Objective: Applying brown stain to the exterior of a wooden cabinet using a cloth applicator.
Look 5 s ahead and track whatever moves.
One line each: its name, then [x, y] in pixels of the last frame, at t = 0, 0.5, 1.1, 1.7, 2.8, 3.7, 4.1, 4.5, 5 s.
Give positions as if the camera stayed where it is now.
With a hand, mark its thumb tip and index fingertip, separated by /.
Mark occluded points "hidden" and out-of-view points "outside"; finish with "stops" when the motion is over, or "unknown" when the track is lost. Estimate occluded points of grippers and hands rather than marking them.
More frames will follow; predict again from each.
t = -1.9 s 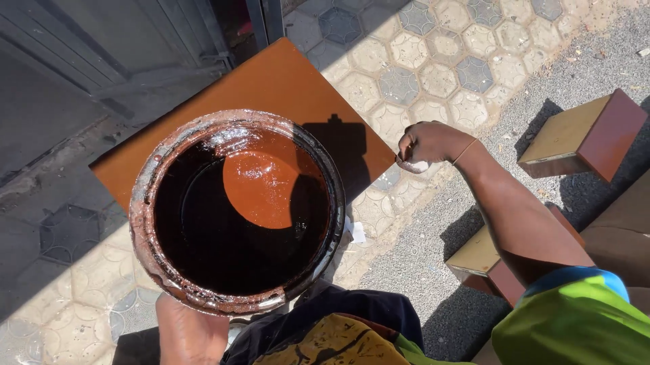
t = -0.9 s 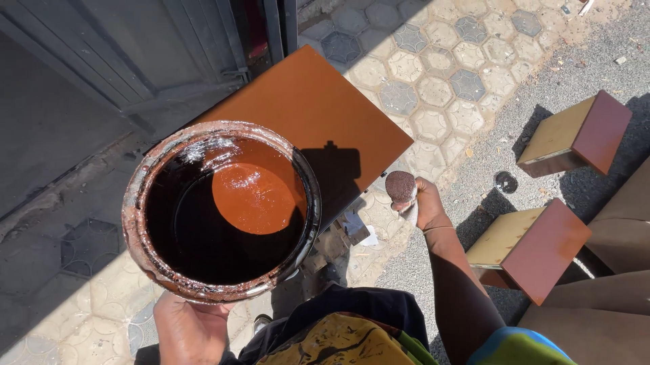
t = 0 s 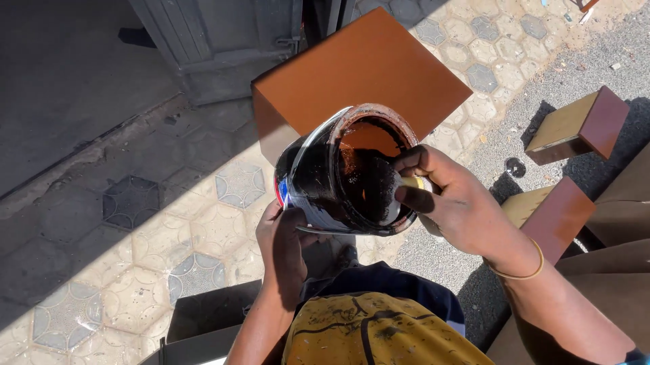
metal can of brown stain: [345, 170] [346, 178] [379, 198] [372, 205] [325, 128] [318, 93] [309, 78] [299, 79] [313, 81]
stained white cloth applicator pad: [388, 191] [379, 179] [387, 205] [430, 215] [465, 140] [410, 132] [409, 139] [476, 81] [351, 183]
left hand: [301, 214]/[305, 197] [297, 218]/[299, 205] [320, 232]/[323, 212] [323, 230]/[328, 220] [290, 183]/[282, 177] [295, 156]/[286, 149] [300, 140]/[295, 135] [299, 137]/[296, 127] [290, 145]/[286, 144]
right hand: [398, 191]/[397, 182] [389, 188]/[387, 162] [390, 202]/[399, 202] [439, 202]/[419, 187] [474, 132]/[458, 133] [407, 131]/[411, 129] [414, 136]/[417, 131] [475, 79]/[480, 76] [353, 181]/[352, 176]

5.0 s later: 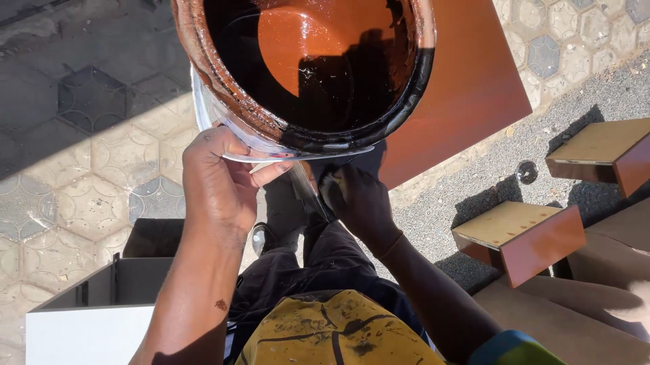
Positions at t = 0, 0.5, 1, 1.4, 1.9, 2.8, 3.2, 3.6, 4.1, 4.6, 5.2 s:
metal can of brown stain: [305, 59] [287, 39] [304, 22] [305, 16] [261, 23] [292, 33] [287, 36] [274, 118] [265, 172] [307, 212] [326, 250]
stained white cloth applicator pad: [333, 187] [406, 142] [531, 78] [356, 160] [420, 124] [518, 69] [539, 149] [511, 188] [480, 249] [292, 311] [311, 319]
left hand: [246, 152]/[241, 149] [244, 145]/[250, 121] [279, 118]/[277, 90] [256, 119]/[253, 109] [216, 136]/[205, 133] [251, 134]/[248, 111] [253, 140]/[255, 106] [210, 214]/[196, 201] [193, 257]/[188, 235] [216, 246]/[222, 211] [241, 283]/[248, 247]
right hand: [336, 185]/[337, 178] [413, 152]/[418, 136] [534, 74]/[538, 72] [369, 159]/[369, 139] [329, 157]/[329, 142] [513, 57]/[514, 63] [538, 139]/[540, 157] [529, 184]/[510, 176] [498, 272]/[512, 210] [284, 322]/[310, 319] [309, 298]/[325, 325]

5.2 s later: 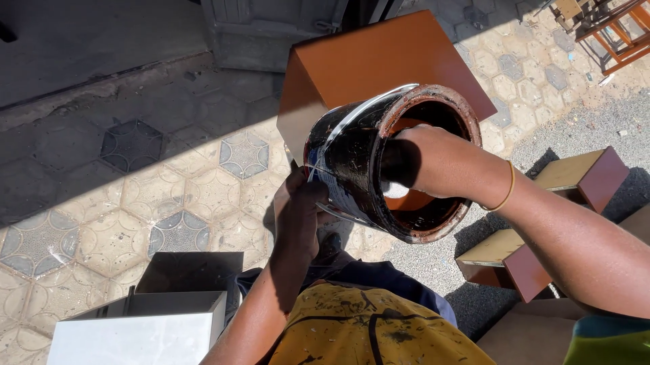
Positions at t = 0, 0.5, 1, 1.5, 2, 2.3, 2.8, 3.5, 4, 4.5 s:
metal can of brown stain: [388, 163] [386, 166] [391, 170] [385, 171] [390, 172] [389, 171] [364, 125] [337, 62] [343, 54] [325, 28]
stained white cloth applicator pad: [395, 180] [436, 191] [408, 182] [425, 192] [450, 209] [442, 205] [499, 134] [411, 117] [402, 128] [493, 83]
left hand: [325, 195]/[325, 177] [331, 197]/[331, 187] [333, 194]/[337, 184] [332, 196]/[332, 187] [338, 192]/[336, 187] [339, 192]/[339, 186] [315, 158]/[316, 145] [306, 119]/[295, 114] [308, 106]/[297, 105] [319, 72]/[312, 57]
right hand: [394, 161]/[405, 183] [447, 174]/[427, 161] [420, 179]/[417, 177] [419, 173]/[408, 177] [440, 191]/[433, 194] [434, 187]/[441, 194] [511, 130]/[489, 123] [416, 108]/[420, 108] [397, 123]/[404, 122] [491, 82]/[493, 83]

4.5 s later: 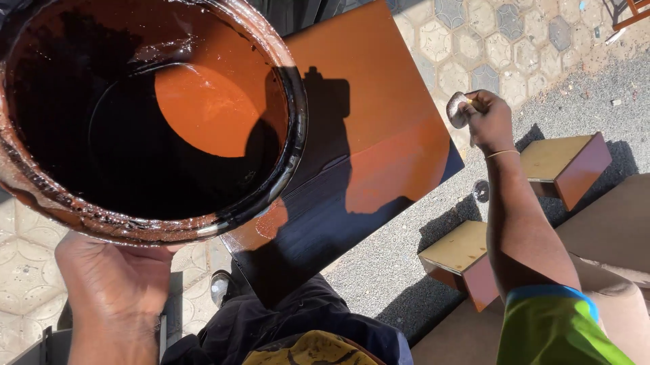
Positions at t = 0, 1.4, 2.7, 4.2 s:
metal can of brown stain: [142, 114] [131, 128] [138, 117] [82, 233]
stained white cloth applicator pad: [460, 109] [441, 121] [424, 107] outside
left hand: [128, 211]/[123, 169] [122, 197]/[131, 159] [110, 209]/[111, 177] outside
right hand: [458, 108]/[460, 109] [445, 118]/[446, 111] [428, 115]/[431, 112] outside/[178, 353]

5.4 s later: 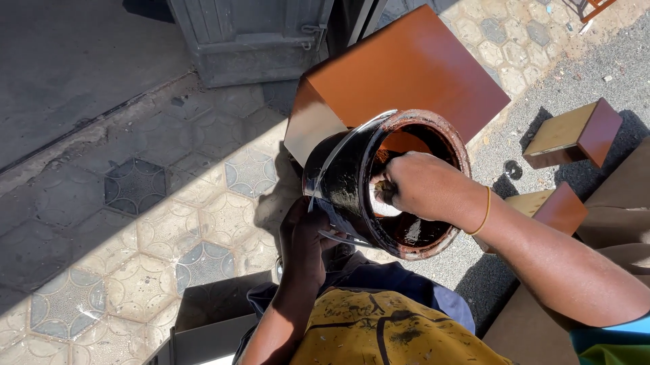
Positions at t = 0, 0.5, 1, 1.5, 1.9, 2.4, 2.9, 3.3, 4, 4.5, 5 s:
metal can of brown stain: [382, 185] [383, 188] [384, 188] [403, 205] [457, 258] [473, 323] [455, 328] [445, 319] [447, 313] [466, 320] [442, 309]
stained white cloth applicator pad: [383, 197] [452, 192] [422, 229] [510, 263] outside outside outside outside outside outside outside
left hand: [326, 219]/[330, 204] [328, 219]/[331, 207] [333, 220]/[334, 214] [340, 222]/[347, 202] [392, 248]/[399, 239] [410, 303]/[412, 297] [402, 298]/[403, 300] [400, 299]/[399, 290] [398, 298]/[395, 292] [407, 300]/[402, 298] [393, 293]/[395, 291]
right hand: [404, 194]/[406, 195] [464, 175]/[446, 164] [421, 216]/[415, 220] [520, 243]/[493, 231] outside/[574, 358] outside outside outside outside outside outside

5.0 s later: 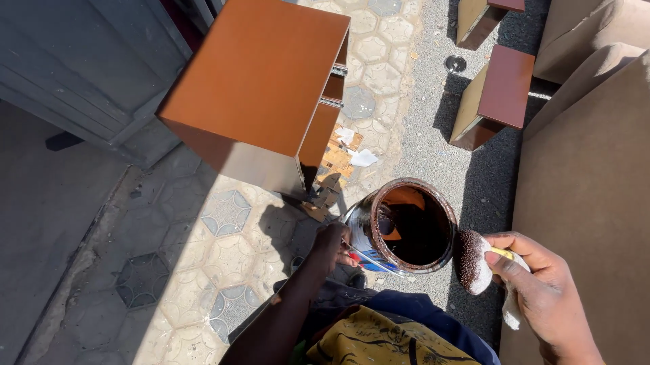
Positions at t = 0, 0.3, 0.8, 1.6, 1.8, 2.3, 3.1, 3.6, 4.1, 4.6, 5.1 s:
metal can of brown stain: [401, 227] [412, 235] [405, 215] [416, 242] [416, 240] [413, 236] [403, 229] [397, 217] [386, 189] [390, 194] [335, 171]
stained white cloth applicator pad: [474, 263] [464, 254] [462, 247] [412, 238] [407, 238] [405, 242] [442, 250] [435, 233] [422, 210] [427, 211] [453, 127]
left hand: [351, 239]/[355, 236] [351, 238]/[357, 238] [354, 238]/[351, 220] [355, 243]/[361, 216] [355, 245]/[360, 215] [351, 238]/[353, 211] [354, 235]/[349, 211] [348, 230]/[345, 204] [339, 211]/[331, 187] [344, 213]/[332, 189] [291, 222]/[299, 210]
right hand: [491, 252]/[480, 246] [480, 249]/[471, 241] [479, 244]/[471, 232] [432, 238]/[434, 241] [423, 235]/[425, 240] [417, 240]/[420, 244] [431, 246]/[425, 245] [424, 228]/[428, 232] [433, 205]/[436, 207] [428, 201]/[437, 206] [462, 122]/[434, 127]

